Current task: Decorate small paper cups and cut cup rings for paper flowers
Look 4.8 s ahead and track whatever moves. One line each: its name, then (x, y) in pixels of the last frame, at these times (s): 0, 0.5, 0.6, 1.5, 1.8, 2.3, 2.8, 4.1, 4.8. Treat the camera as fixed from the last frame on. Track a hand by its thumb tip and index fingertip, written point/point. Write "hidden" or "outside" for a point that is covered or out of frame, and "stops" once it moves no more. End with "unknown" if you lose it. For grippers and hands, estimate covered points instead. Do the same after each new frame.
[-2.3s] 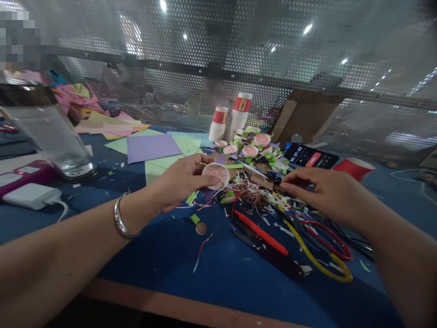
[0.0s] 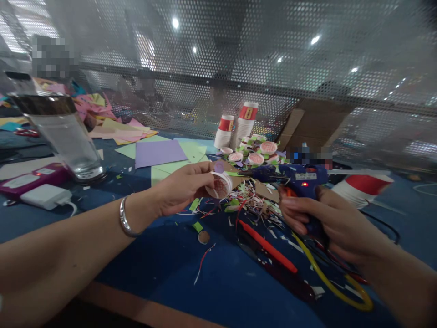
blue hot glue gun: (305, 178) (298, 183) (297, 183) (297, 185) (298, 186) (298, 187) (308, 185) (306, 190) (305, 189)
left hand: (218, 188)/(221, 182) (222, 190)/(225, 184) (223, 190)/(224, 185) (223, 191)/(222, 186) (221, 191)/(223, 186) (220, 190)/(221, 184) (219, 179)/(219, 182) (221, 185)/(218, 185) (219, 186)/(219, 184)
right hand: (278, 197)/(305, 221) (275, 200)/(296, 231) (276, 202)/(293, 230) (279, 203)/(295, 235) (280, 205)/(298, 236) (281, 205)/(298, 233) (282, 202)/(298, 227) (283, 204)/(299, 234) (285, 205)/(301, 233)

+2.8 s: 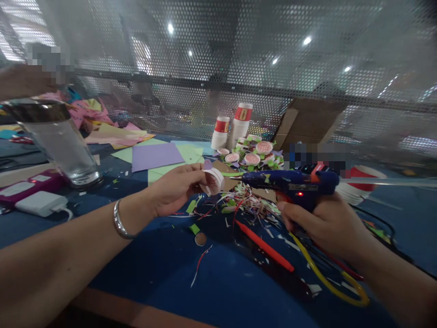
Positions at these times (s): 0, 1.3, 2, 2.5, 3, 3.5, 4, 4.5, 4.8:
blue hot glue gun: (299, 184) (297, 189) (297, 188) (293, 185) (284, 181) (286, 195) stops
right hand: (276, 202)/(292, 226) (276, 203)/(293, 233) (278, 204)/(295, 232) (278, 202)/(293, 229) (268, 188)/(287, 209) (277, 191)/(298, 204) (238, 208)/(234, 213) (238, 201)/(232, 204) (234, 200)/(233, 202)

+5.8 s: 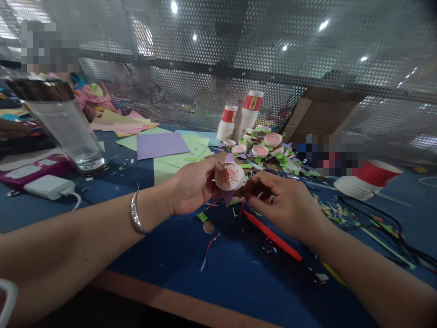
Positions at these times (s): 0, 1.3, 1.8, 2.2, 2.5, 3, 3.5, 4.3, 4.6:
round paper cup base with red pattern and purple petals: (229, 177) (231, 181) (233, 183) (233, 183) (227, 172) (221, 169) (221, 169) (222, 171) (222, 175)
small green paper petal: (240, 193) (247, 195) (247, 196) (247, 195) (244, 178) (237, 175) (235, 176) (236, 179) (236, 185)
small green paper petal: (235, 200) (235, 200) (235, 200) (235, 200) (235, 200) (234, 199) (223, 221) (220, 224) (220, 224)
left hand: (223, 170)/(234, 165) (229, 173)/(239, 172) (233, 177)/(239, 181) (234, 178)/(243, 181) (225, 167)/(236, 165) (218, 163)/(225, 165) (219, 162)/(226, 164) (220, 165)/(227, 168) (221, 170)/(226, 168)
right hand: (249, 195)/(247, 197) (252, 193)/(252, 194) (251, 195)/(254, 197) (250, 194)/(253, 192) (250, 188)/(252, 184) (243, 202)/(237, 204) (231, 219)/(236, 219) (231, 221)/(226, 220) (236, 214)/(230, 216)

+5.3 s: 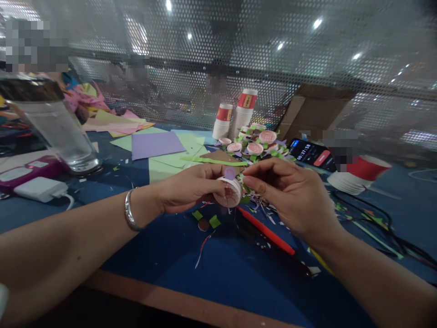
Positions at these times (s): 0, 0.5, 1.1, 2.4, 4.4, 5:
round paper cup base with red pattern and purple petals: (228, 191) (231, 196) (232, 188) (235, 191) (227, 173) (226, 173)
small green paper petal: (242, 180) (241, 179) (244, 175) (247, 177) (232, 161) (232, 160)
left hand: (233, 196)/(236, 187) (238, 200)/(241, 188) (237, 189)/(237, 182) (235, 196)/(232, 184) (228, 178)/(219, 168) (229, 178)/(219, 168)
right hand: (243, 179)/(243, 176) (243, 182)/(241, 179) (251, 171)/(246, 172) (242, 181)/(243, 190) unknown

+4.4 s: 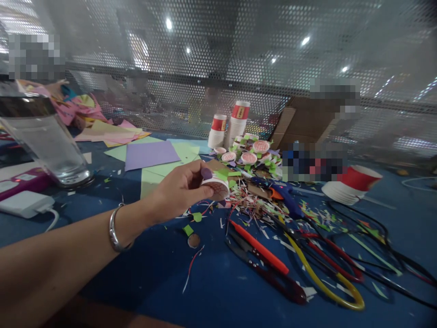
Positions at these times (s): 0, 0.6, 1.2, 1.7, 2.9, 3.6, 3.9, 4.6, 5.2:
round paper cup base with red pattern and purple petals: (216, 188) (215, 188) (218, 188) (216, 190) (218, 197) (217, 198) (212, 189) (206, 182) (211, 178)
blue hot glue gun: (285, 195) (285, 195) hidden hidden hidden hidden hidden (286, 197) (293, 181)
small green paper petal: (221, 175) (220, 175) (229, 174) (226, 178) (227, 193) (227, 195) (221, 188) (219, 191) (219, 178)
left hand: (217, 193)/(208, 182) (217, 193)/(208, 183) (223, 199)/(214, 184) (220, 199)/(210, 185) (216, 206)/(222, 197) (232, 203)/(223, 197) (225, 197)/(217, 188) (220, 198)/(215, 172) (216, 179)/(213, 166)

